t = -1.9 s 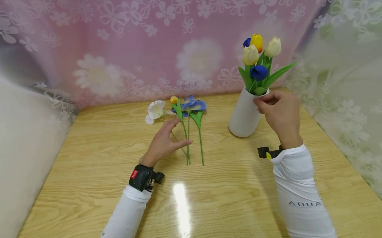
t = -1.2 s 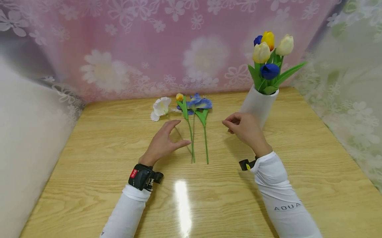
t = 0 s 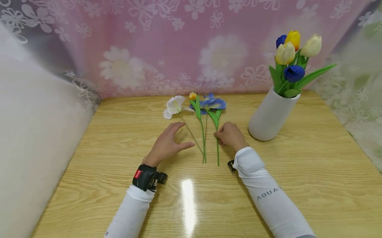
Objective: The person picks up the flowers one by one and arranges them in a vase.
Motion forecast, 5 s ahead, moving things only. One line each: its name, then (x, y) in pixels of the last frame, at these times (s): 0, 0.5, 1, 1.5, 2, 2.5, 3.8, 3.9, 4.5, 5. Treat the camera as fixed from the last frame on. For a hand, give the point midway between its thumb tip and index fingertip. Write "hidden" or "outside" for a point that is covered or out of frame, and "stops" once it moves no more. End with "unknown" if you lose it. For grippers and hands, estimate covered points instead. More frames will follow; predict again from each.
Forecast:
blue tulip: (217, 124) (224, 118) (219, 105) (210, 98) (215, 91) (235, 67) (306, 55) (313, 63) (300, 79) (300, 79)
left hand: (192, 133) (193, 133) (194, 133) (194, 130) (197, 128) (199, 128) (201, 129) (201, 129) (204, 131) (196, 132)
right hand: (219, 137) (226, 131) (226, 123) (227, 115) (240, 105) (262, 89) (295, 88) (296, 93) (276, 118) (236, 126)

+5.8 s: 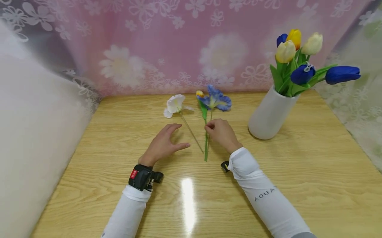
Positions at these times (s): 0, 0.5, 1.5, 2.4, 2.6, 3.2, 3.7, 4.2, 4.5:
cream and yellow tulip: (205, 119) (205, 119) (205, 121) (206, 99) (205, 93) (212, 89) (220, 89) (222, 92) (230, 88)
left hand: (188, 134) (186, 132) (186, 133) (192, 130) (193, 129) (196, 126) stops
right hand: (207, 129) (209, 134) (208, 132) (218, 121) (223, 117) (241, 104) (260, 90) (268, 84) (274, 81)

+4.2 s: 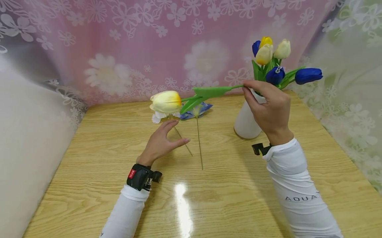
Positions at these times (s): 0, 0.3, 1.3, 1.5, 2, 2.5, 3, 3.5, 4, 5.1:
cream and yellow tulip: (203, 95) (208, 90) (226, 82) (230, 77) (283, 57) (285, 83) stops
blue iris: (197, 114) (197, 114) (197, 114) (197, 114) (197, 114) (197, 114) (197, 114) (197, 114) (192, 113) (187, 87)
left hand: (185, 130) (185, 130) (185, 132) (185, 131) (188, 131) (188, 132) (184, 134) (177, 136) (176, 137) (177, 132)
right hand: (245, 86) (250, 83) (258, 88) (260, 85) (269, 89) (258, 113) (225, 133) (203, 138) (199, 139) (201, 120)

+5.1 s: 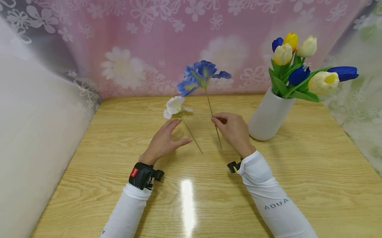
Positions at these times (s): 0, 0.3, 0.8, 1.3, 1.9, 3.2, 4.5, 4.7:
blue iris: (204, 84) (201, 76) (230, 54) (273, 33) (277, 43) hidden (295, 82) (295, 82)
left hand: (189, 129) (190, 128) (194, 128) (194, 127) (195, 129) (197, 133) unknown
right hand: (214, 119) (222, 109) (253, 85) (276, 74) (281, 80) unknown

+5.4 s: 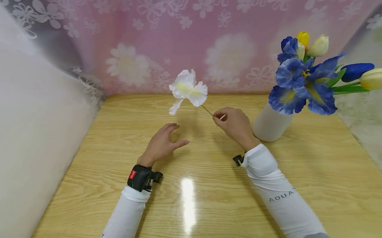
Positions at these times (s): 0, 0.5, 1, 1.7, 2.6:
white iris: (193, 95) (210, 73) (278, 43) (311, 43) (313, 67)
left hand: (187, 134) (193, 132) (196, 132) (198, 135) (199, 136)
right hand: (216, 118) (239, 97) (282, 79) (296, 83) (301, 99)

